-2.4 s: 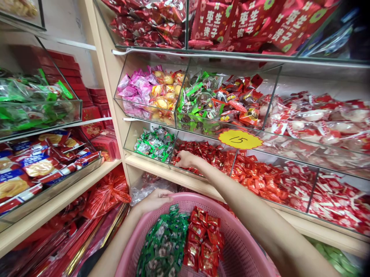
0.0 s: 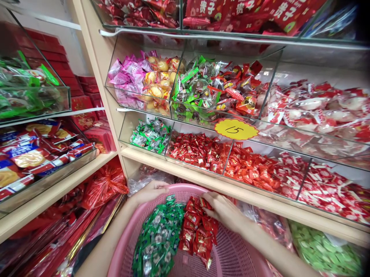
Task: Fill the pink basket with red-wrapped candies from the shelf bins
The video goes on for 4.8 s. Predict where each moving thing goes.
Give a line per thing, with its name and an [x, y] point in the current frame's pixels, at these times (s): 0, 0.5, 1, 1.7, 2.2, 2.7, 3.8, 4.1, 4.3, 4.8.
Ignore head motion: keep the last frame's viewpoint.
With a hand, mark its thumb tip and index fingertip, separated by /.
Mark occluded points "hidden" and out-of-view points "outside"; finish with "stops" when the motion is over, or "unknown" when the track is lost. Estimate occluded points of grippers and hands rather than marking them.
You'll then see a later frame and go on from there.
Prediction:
handful of red-wrapped candies: [205, 205] [205, 205] [205, 202] [207, 207] [204, 213] [205, 214] [206, 211] hidden hidden hidden
right hand: [208, 210]/[202, 201] [207, 208]/[202, 199] [204, 204]/[202, 197] [206, 212]/[203, 205] [204, 223]/[200, 212] [205, 220]/[203, 212] [181, 156]/[178, 150] [182, 156]/[181, 153] [185, 155]/[184, 154] [186, 157]/[189, 155]

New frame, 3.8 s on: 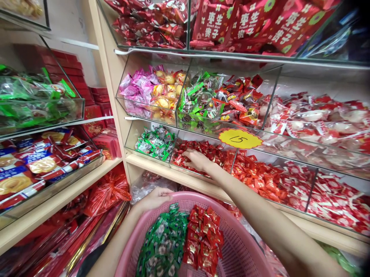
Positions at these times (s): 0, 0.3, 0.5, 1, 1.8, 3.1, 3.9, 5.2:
handful of red-wrapped candies: hidden hidden hidden [192, 159] [190, 159] [181, 158] [190, 155] [188, 155]
right hand: [185, 164]/[182, 157] [187, 164]/[185, 160] [189, 162]/[188, 161] [190, 164]/[193, 163] [190, 168]/[191, 162] [184, 164]/[180, 160] [187, 163]/[192, 158] [187, 165]/[191, 159]

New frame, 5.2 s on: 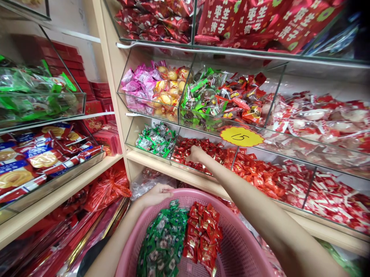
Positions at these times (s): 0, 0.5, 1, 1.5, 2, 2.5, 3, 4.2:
pink plastic basket: [194, 241] [194, 243] [194, 246] [194, 252] [193, 255] [195, 256] [194, 257] [194, 262]
handful of red-wrapped candies: [189, 152] [186, 155] [194, 174] [207, 210] [191, 252] [186, 257] [205, 254] [223, 265]

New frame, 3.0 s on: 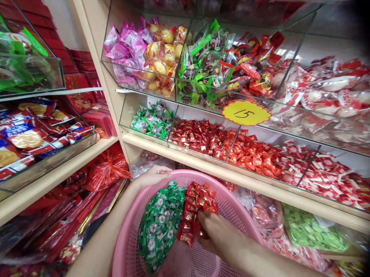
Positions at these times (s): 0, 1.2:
handful of red-wrapped candies: [199, 225] [215, 233]
right hand: [207, 240]/[201, 231] [219, 243]/[220, 236]

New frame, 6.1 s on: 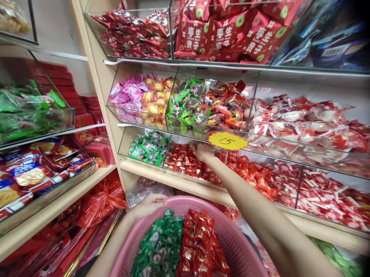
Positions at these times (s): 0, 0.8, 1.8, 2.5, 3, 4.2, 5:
handful of red-wrapped candies: hidden hidden hidden hidden hidden [195, 163] [186, 163]

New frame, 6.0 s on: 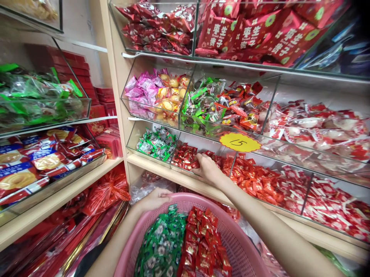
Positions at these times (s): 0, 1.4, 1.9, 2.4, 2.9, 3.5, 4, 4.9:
pink plastic basket: [193, 245] [193, 244] [193, 245] [192, 247] [192, 256] [192, 258] [191, 256] [191, 249]
handful of red-wrapped candies: [197, 162] [199, 163] [199, 163] [198, 164] [221, 209] [224, 250] [224, 250] [231, 253]
right hand: [193, 169]/[195, 163] [197, 165]/[197, 165] [196, 161]/[192, 155] [196, 165]/[192, 159] [225, 219]/[216, 203] [235, 257]/[225, 247] [235, 260]/[224, 245] [229, 201]/[224, 202]

